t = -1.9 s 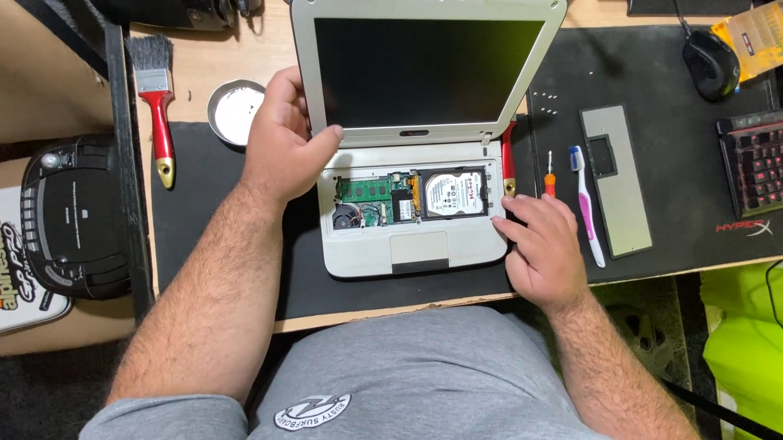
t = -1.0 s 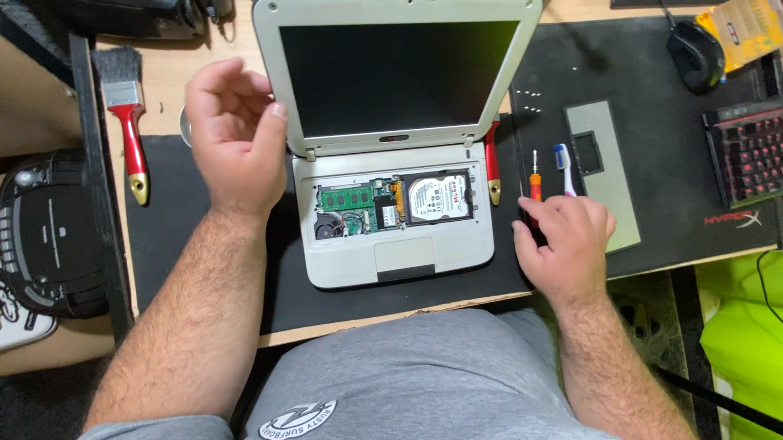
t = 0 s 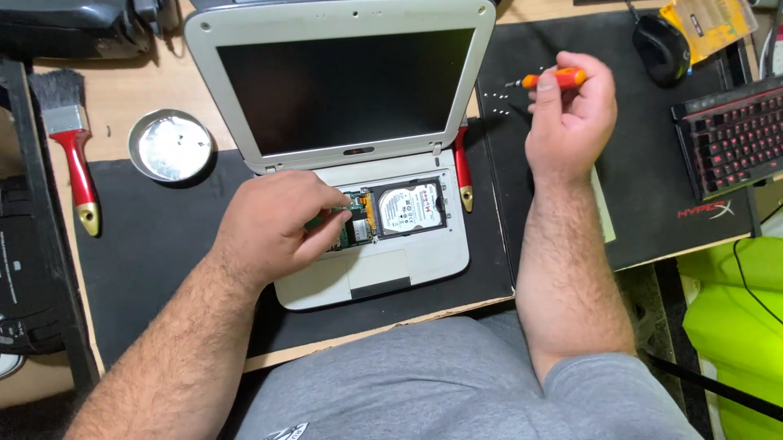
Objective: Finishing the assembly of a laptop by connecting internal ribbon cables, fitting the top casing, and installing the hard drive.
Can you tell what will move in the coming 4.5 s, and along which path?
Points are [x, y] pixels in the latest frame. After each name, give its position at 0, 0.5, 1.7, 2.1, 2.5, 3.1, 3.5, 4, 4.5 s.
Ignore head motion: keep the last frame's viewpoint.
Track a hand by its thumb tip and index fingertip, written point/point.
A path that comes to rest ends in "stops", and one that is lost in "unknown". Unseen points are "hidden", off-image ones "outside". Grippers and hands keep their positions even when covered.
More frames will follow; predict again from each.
orange-handled screwdriver: [546, 81] [525, 82] [460, 162] [462, 170] [461, 182] [449, 193] [491, 180] [476, 178] [469, 179]
tiny silver screw: hidden hidden [404, 188] [404, 191] [405, 194] [405, 202] [448, 188] stops
left hand: [343, 215]/[343, 210] [409, 230]/[407, 214] [397, 190]/[404, 185] [396, 194]/[400, 192] [400, 197]/[401, 195] [404, 202]/[402, 203] [423, 281]/[427, 230] [418, 276]/[421, 228] [420, 275]/[421, 229]
right hand: [550, 73]/[559, 58] [525, 76]/[535, 61] [487, 149]/[482, 135] [491, 163]/[488, 145] [477, 183]/[480, 159] [459, 204]/[486, 162] [491, 180]/[519, 161] [469, 176]/[492, 158] [460, 177]/[478, 161]

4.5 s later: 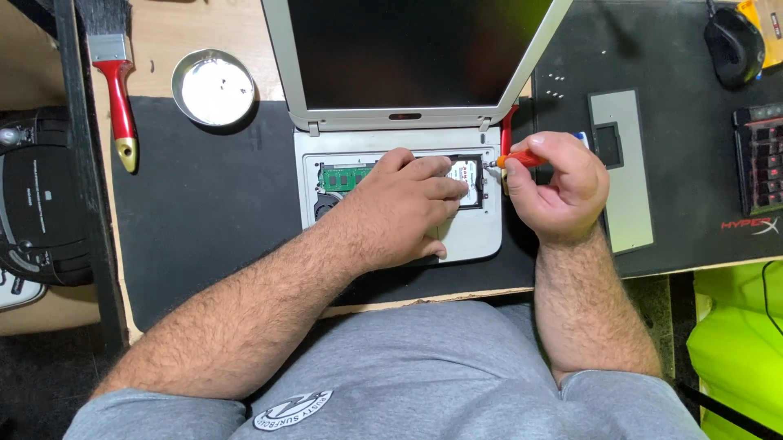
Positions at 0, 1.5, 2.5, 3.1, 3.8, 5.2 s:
orange-handled screwdriver: [516, 159] [523, 160] [514, 178] [533, 172] [525, 161] [520, 161]
tiny silver screw: [486, 166] [477, 163] [456, 190] [477, 177] [486, 166] [486, 168]
left hand: [448, 254]/[454, 207] [457, 224]/[456, 194] [451, 192]/[448, 192] [456, 195]/[455, 178] [453, 223]/[454, 199] [452, 235]/[447, 202]
right hand: [507, 156]/[529, 140] [521, 162]/[553, 148] [519, 184]/[558, 160] [534, 180]/[591, 157] [516, 162]/[547, 143] [510, 164]/[538, 150]

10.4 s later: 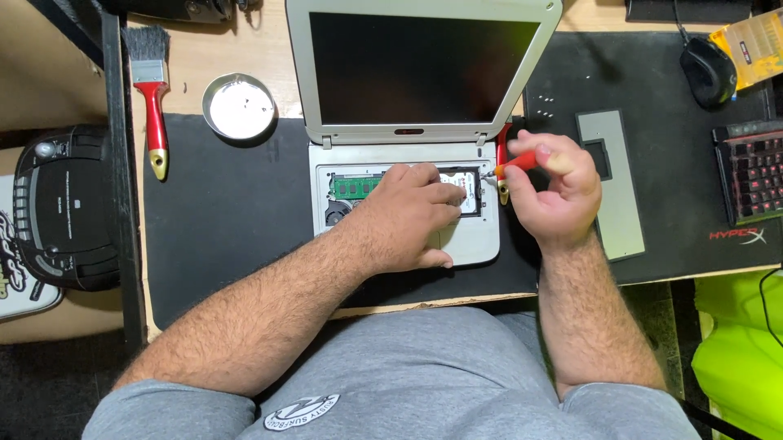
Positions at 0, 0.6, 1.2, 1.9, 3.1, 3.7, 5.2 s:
orange-handled screwdriver: [513, 165] [510, 165] [624, 110] [580, 90] [512, 157] [521, 175] [535, 203]
tiny silver screw: hidden hidden hidden hidden [451, 170] [456, 188] [484, 200]
left hand: [453, 265]/[455, 215] [453, 265]/[454, 215] [449, 267]/[454, 212] [446, 263]/[454, 213] [444, 176]/[455, 162] [451, 192]/[453, 188] [461, 225]/[455, 198]
right hand: [499, 163]/[531, 156] [492, 167]/[526, 157] [625, 108]/[676, 91] [581, 92]/[601, 70] [529, 154]/[562, 136] [533, 175]/[566, 152] [535, 211]/[577, 186]

